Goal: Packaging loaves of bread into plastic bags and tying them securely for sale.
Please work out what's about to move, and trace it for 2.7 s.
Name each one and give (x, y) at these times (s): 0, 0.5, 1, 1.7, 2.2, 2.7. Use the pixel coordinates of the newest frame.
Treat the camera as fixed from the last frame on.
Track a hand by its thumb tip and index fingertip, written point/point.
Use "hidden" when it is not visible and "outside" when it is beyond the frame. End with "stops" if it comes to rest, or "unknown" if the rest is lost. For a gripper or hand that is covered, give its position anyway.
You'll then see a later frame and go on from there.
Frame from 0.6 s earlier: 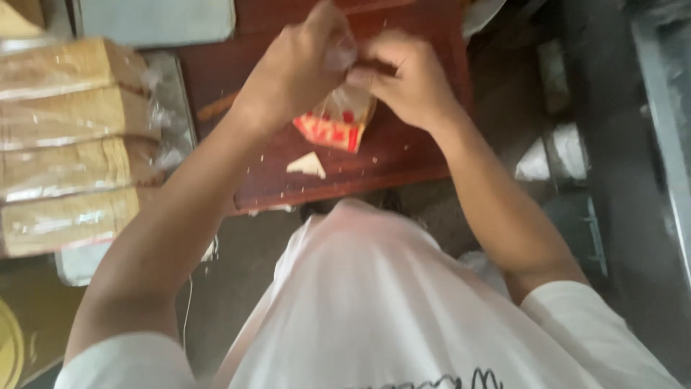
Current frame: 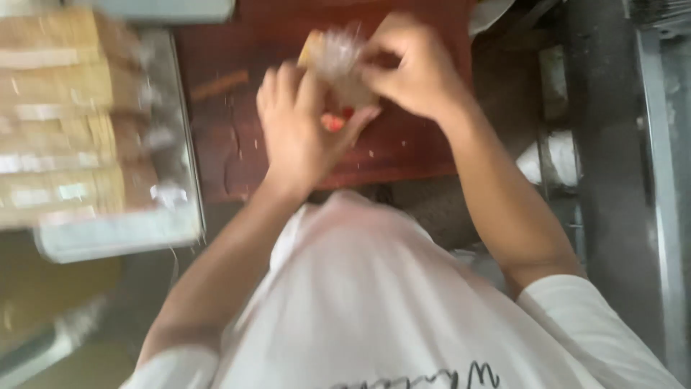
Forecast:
bread loaf in clear plastic bag with red print: (341, 84) (356, 100) (355, 98) (331, 109) (340, 103) (340, 103)
left hand: (366, 110)/(327, 87) (359, 97)/(344, 90) (336, 91)/(331, 85) (330, 68)/(328, 58) (331, 76)/(332, 61) (338, 88)/(340, 69)
right hand: (365, 79)/(366, 66) (367, 87)/(366, 79) (374, 84)/(380, 85) (366, 78)/(375, 67) (346, 77)/(363, 56) (356, 68)/(373, 54)

